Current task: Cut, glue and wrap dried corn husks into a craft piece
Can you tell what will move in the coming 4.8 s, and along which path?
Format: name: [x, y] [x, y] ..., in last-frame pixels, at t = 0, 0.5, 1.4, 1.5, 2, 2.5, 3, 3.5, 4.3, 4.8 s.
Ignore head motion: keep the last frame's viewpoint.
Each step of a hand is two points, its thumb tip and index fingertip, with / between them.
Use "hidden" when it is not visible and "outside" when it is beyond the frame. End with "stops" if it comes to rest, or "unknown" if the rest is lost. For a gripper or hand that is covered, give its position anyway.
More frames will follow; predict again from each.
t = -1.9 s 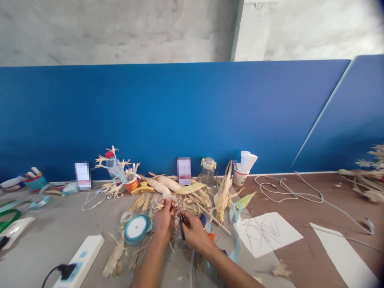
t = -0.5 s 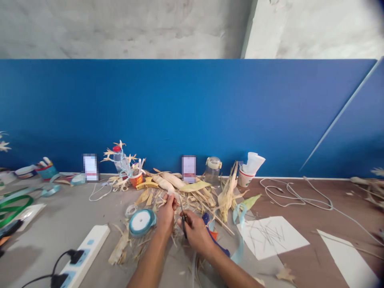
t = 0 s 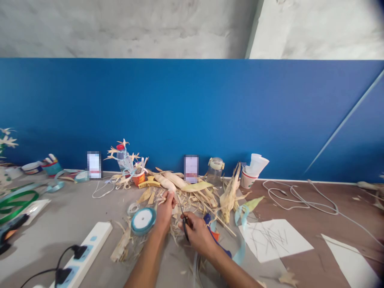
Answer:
right hand: [182, 225]/[179, 223] [182, 224]/[180, 222] [182, 221]/[179, 220] [181, 221]/[179, 220] [180, 221]/[179, 221] [183, 216]/[182, 219] [183, 223]/[181, 220] [183, 222]/[181, 220] [183, 221]/[182, 220] [186, 224]/[183, 217]

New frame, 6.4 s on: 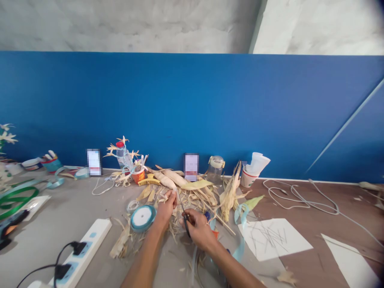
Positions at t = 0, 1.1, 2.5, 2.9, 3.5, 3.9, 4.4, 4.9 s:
black-handled scissors: [185, 216] [188, 216] [185, 215] [185, 215] [185, 216] [187, 215] [191, 209] [183, 211]
right hand: [182, 220]/[180, 218] [183, 216]/[181, 217] [184, 221]/[181, 214] [184, 220]/[181, 213] [184, 221]/[180, 214] [184, 219]/[182, 214] [188, 212]/[188, 210] [185, 213]/[186, 212]

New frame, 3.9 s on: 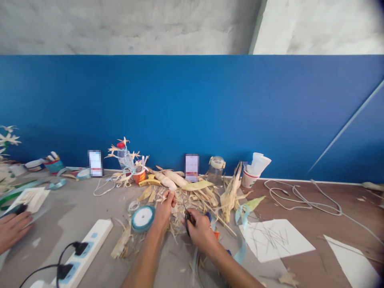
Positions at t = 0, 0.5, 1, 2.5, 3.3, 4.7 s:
small corn husk flower: [171, 195] [170, 196] [170, 199] [175, 203] [152, 168] hidden
small pale corn husk piece: hidden hidden hidden [193, 195] [192, 195] [224, 188]
left hand: [176, 188]/[174, 200] [178, 190]/[177, 201] [178, 191]/[177, 201] [178, 198]/[180, 194] [159, 173]/[161, 176] [122, 197]/[124, 199]
right hand: [184, 220]/[182, 214] [188, 212]/[188, 210] [186, 214]/[187, 212] [193, 196]/[191, 198] [193, 196]/[192, 201] [228, 182]/[229, 190]

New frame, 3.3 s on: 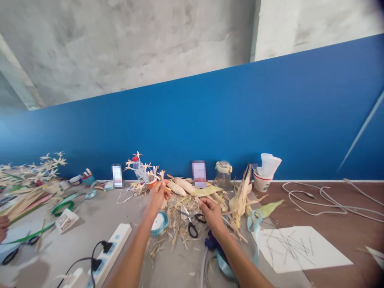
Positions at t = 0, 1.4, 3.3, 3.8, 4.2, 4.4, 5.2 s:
small pale corn husk piece: [199, 201] [228, 192] [212, 192] [205, 197] [185, 214] [181, 222] [192, 215]
left hand: [167, 181]/[169, 184] [139, 204]/[141, 206] unknown
right hand: [199, 201]/[199, 207] [231, 186]/[233, 194] [212, 192]/[216, 198] [204, 194]/[207, 200] [185, 216]/[187, 219] [181, 223]/[184, 226] [194, 216]/[195, 220]

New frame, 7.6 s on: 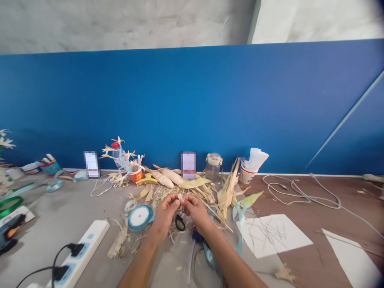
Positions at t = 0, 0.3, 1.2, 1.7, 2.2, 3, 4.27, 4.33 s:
long corn husk strip: hidden hidden hidden hidden [164, 219] [164, 207] stops
left hand: [181, 199]/[181, 198] [176, 199]/[175, 203] [180, 197]/[179, 198] [164, 198]/[165, 199] [168, 211]/[170, 211] [169, 196]/[167, 196] stops
right hand: [181, 199]/[183, 205] [182, 201]/[183, 207] [182, 197]/[182, 197] [187, 194]/[187, 199] [190, 192]/[191, 197] [186, 196]/[187, 200] [181, 203]/[180, 203] [181, 203]/[180, 203]

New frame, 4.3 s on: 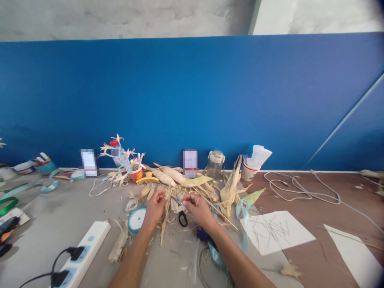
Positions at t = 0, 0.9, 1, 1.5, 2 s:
long corn husk strip: [167, 206] [181, 205] [181, 205] [182, 200] [181, 203]
right hand: [184, 202]/[183, 202] [182, 204]/[185, 206] [183, 203]/[186, 206] [186, 198]/[190, 203] [188, 200]/[192, 203]

